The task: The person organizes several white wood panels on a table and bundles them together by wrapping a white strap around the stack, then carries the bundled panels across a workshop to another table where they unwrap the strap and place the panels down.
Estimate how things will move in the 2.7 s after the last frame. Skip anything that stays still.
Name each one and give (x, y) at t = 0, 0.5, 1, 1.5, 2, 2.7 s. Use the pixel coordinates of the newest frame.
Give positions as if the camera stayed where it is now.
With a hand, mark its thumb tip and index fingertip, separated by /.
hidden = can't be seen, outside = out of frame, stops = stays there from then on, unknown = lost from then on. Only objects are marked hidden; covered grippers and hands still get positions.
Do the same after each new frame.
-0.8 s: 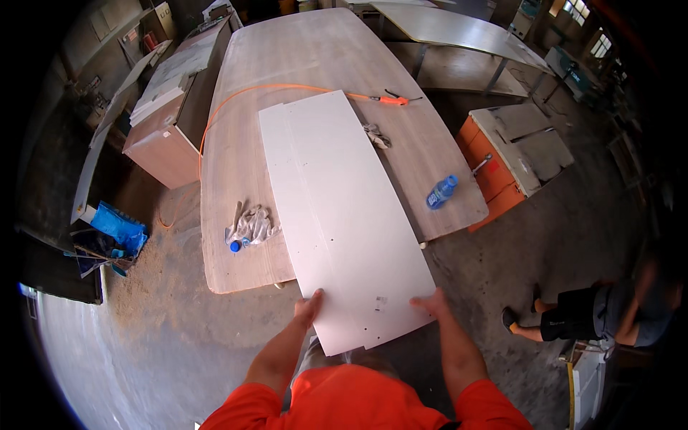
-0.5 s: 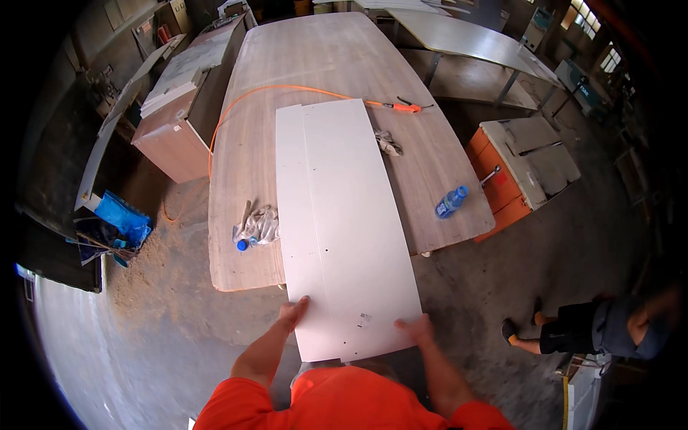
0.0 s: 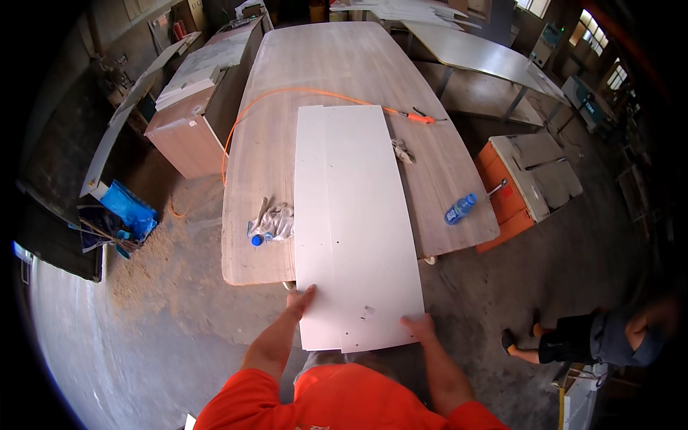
narrow white wood panel: (312, 226) (307, 230) (310, 228) (311, 229) (312, 228) (285, 240)
left hand: (312, 286)/(301, 292) (315, 291)/(305, 292) (315, 290)/(306, 292) (316, 291)/(307, 293) (306, 289)/(304, 296) (279, 302)/(281, 321)
right hand: (400, 320)/(414, 318) (404, 328)/(423, 322) (398, 333)/(430, 319) (400, 335)/(428, 322) (400, 323)/(417, 314) (386, 290)/(413, 280)

